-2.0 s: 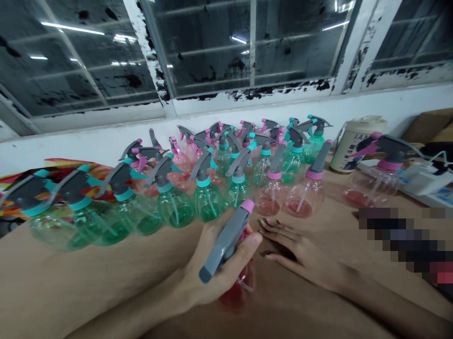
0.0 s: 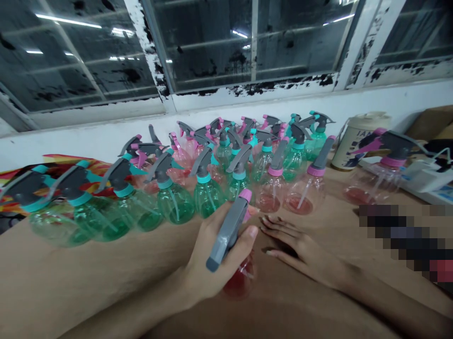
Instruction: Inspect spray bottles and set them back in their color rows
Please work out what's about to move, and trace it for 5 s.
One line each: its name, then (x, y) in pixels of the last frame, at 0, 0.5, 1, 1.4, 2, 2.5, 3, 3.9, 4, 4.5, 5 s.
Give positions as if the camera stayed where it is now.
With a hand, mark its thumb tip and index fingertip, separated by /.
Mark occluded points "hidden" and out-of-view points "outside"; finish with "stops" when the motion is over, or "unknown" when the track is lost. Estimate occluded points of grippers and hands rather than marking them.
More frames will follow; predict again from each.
pink spray bottle with grey trigger head: (235, 253) (234, 255) (232, 257) (232, 254) (235, 252) (234, 256) (230, 265) (269, 267) (303, 266) (362, 198) (351, 180)
right hand: (271, 255)/(260, 226) (272, 254)/(261, 227) (271, 254)/(260, 226) (271, 253)/(261, 227) (272, 254)/(262, 227) (271, 254)/(261, 228) (270, 255)/(260, 231) (268, 300)/(265, 255) (298, 294)/(292, 249) (360, 208)/(358, 192) (346, 187)/(344, 177)

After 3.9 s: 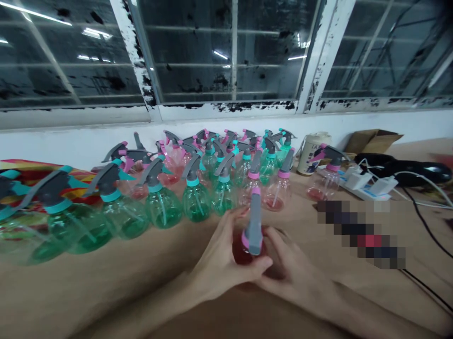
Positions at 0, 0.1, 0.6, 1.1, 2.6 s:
pink spray bottle with grey trigger head: (251, 239) (274, 239) (314, 193) (308, 181) (312, 178)
left hand: (264, 261)/(251, 211) (263, 262)/(252, 221) (248, 249)/(249, 238) (247, 247)/(249, 239) (251, 238)/(250, 232)
right hand: (251, 277)/(248, 242) (274, 269)/(268, 235) (316, 203)/(314, 191) (307, 188)/(305, 180) unknown

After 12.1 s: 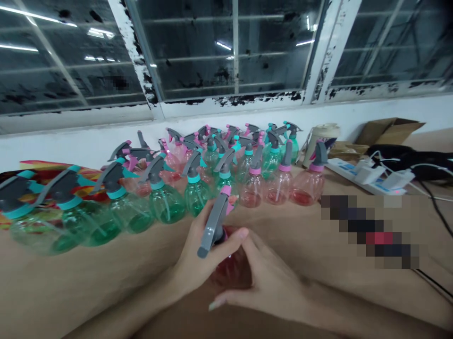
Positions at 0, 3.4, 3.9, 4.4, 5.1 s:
pink spray bottle with grey trigger head: (226, 245) hidden hidden (334, 171) (334, 171)
green spray bottle with grey trigger head: (35, 221) hidden outside (223, 255) (214, 227)
right hand: (214, 316)/(219, 233) (168, 312)/(166, 289) (201, 300)/(201, 262) (232, 280)/(232, 238) (250, 254)/(240, 218)

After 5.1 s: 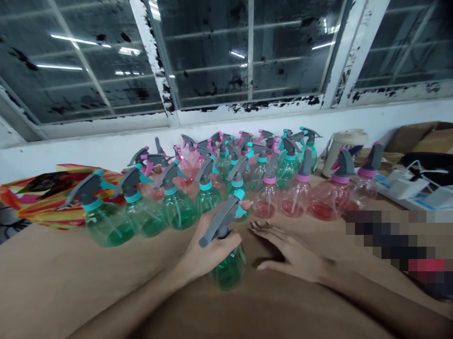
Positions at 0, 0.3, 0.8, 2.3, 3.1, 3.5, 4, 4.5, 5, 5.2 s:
green spray bottle with grey trigger head: (233, 250) (227, 247) (225, 245) (225, 245) stops
right hand: (263, 270)/(253, 229) (263, 260)/(253, 232) (265, 259)/(256, 233) (268, 263)/(255, 236) stops

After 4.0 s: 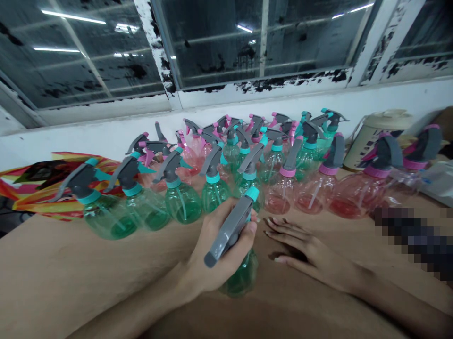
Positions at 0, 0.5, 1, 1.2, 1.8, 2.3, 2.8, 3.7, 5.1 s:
left hand: (252, 223)/(255, 223) (251, 223)/(254, 212) (249, 223)/(252, 214) (250, 223)/(255, 202) (253, 229)/(253, 224) (248, 230)/(255, 216) (252, 230)/(258, 210) (254, 231)/(256, 209) unknown

